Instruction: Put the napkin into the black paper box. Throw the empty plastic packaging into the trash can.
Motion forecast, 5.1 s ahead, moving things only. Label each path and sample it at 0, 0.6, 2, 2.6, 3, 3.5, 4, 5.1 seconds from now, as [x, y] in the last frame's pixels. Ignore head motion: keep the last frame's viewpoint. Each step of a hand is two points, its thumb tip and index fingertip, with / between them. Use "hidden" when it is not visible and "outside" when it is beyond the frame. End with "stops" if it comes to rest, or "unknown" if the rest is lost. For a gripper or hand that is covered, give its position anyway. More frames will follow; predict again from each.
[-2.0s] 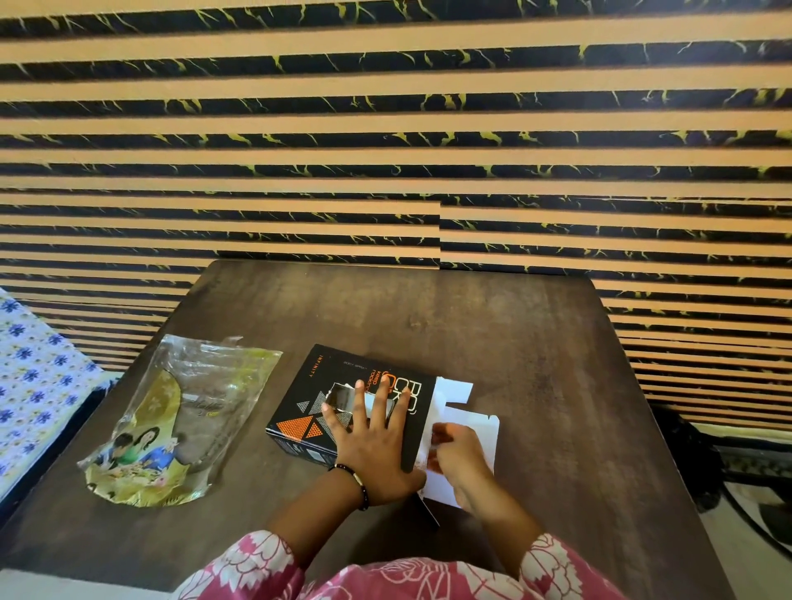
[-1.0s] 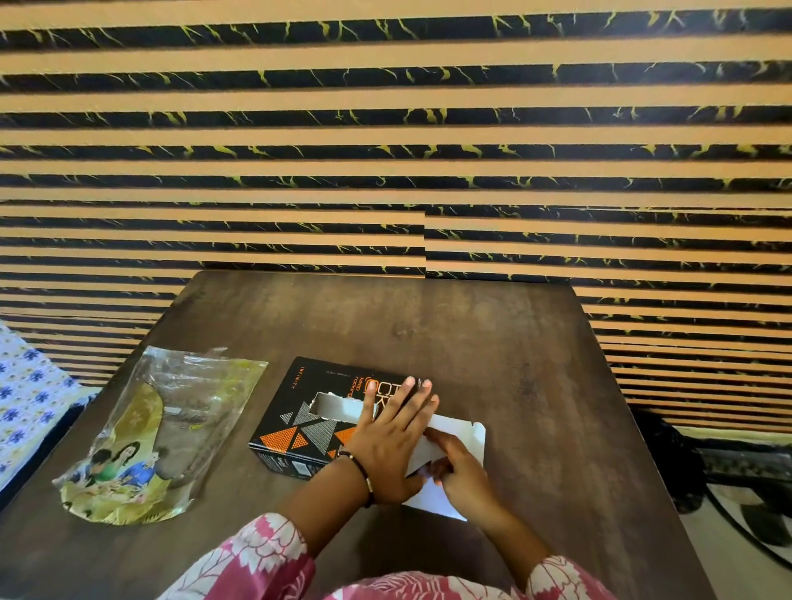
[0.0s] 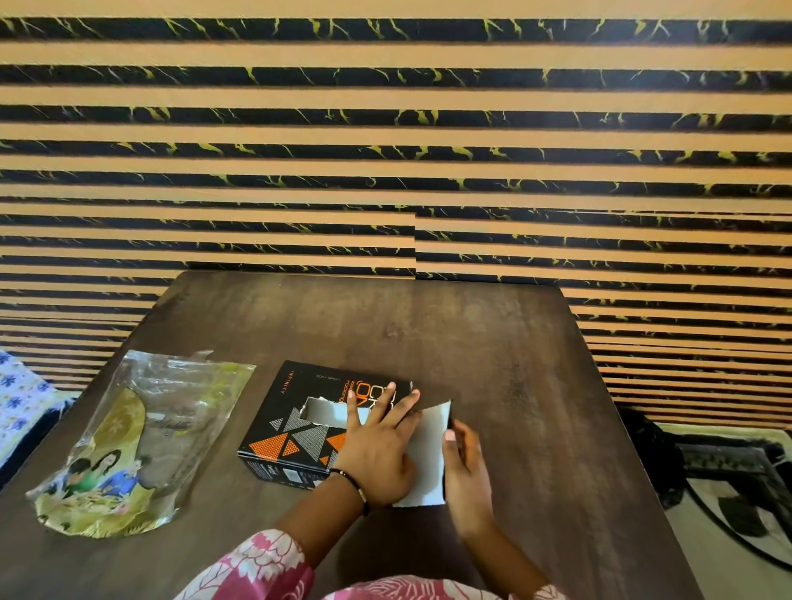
black paper box with orange triangles: [328, 427] [330, 429] [333, 425] [360, 366] [369, 304] [369, 279] stops
clear plastic packaging with yellow print: [144, 442] [144, 442] [144, 442] [144, 442] [144, 442] [144, 442] [144, 442] [330, 425]
left hand: [406, 450]/[419, 405] [407, 430]/[412, 391] [327, 416]/[331, 379] [336, 366]/[330, 341] [352, 296]/[346, 284] [355, 267]/[347, 255] [334, 303]/[324, 288] [294, 421]/[292, 391]
right hand: [447, 434]/[447, 419] [405, 445]/[420, 403] [347, 430]/[379, 409] [367, 356]/[391, 348] [377, 288]/[395, 284] [377, 268]/[392, 252] [362, 318]/[376, 294] [372, 486]/[379, 458]

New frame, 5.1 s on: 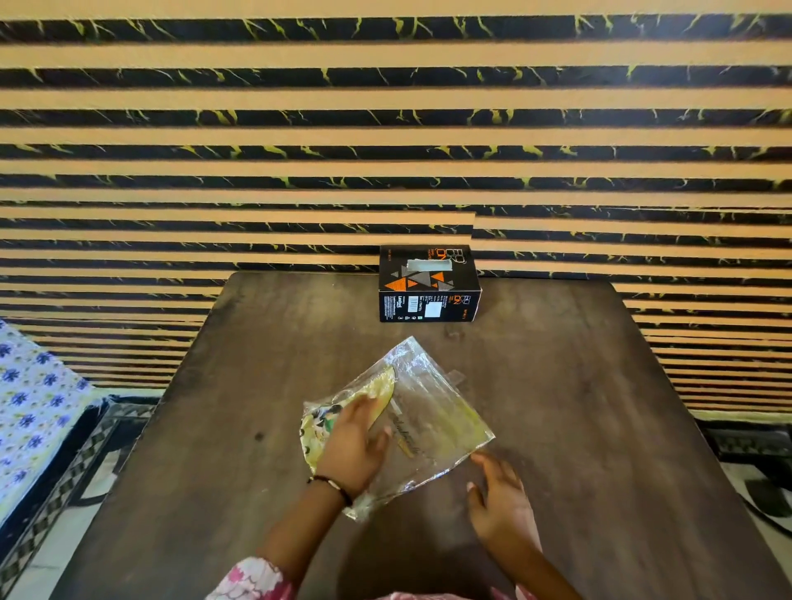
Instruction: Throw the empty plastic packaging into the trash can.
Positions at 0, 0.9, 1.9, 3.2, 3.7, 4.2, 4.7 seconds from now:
clear plastic packaging with yellow print: [396, 424] [426, 417] [419, 425] [481, 464] [687, 582] outside outside
left hand: [389, 427]/[378, 397] [413, 483]/[416, 470] [423, 474]/[408, 412] [501, 508]/[472, 409] outside/[780, 583] outside outside
right hand: [471, 489]/[468, 460] [432, 500]/[412, 447] [436, 477]/[433, 394] [515, 517]/[492, 464] outside outside outside

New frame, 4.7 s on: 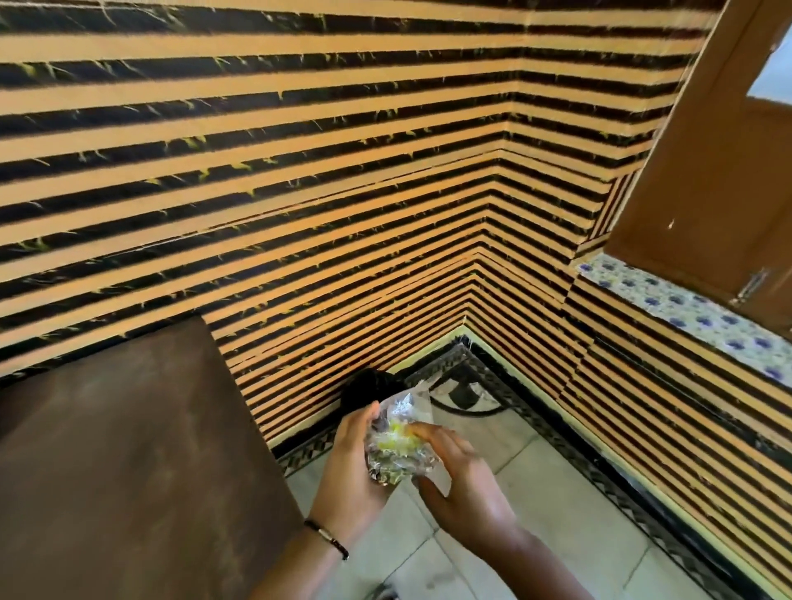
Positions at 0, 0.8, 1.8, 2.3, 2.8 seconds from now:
clear plastic packaging with yellow print: [400, 442] [424, 309] [409, 308] [392, 377] [376, 411]
left hand: [408, 474]/[385, 399] [444, 323]/[403, 307] [391, 326]/[364, 334] [378, 400]/[359, 403] [374, 418]/[353, 415]
right hand: [414, 471]/[403, 423] [442, 310]/[429, 310] [414, 312]/[417, 301] [398, 374]/[398, 370] [377, 412]/[382, 411]

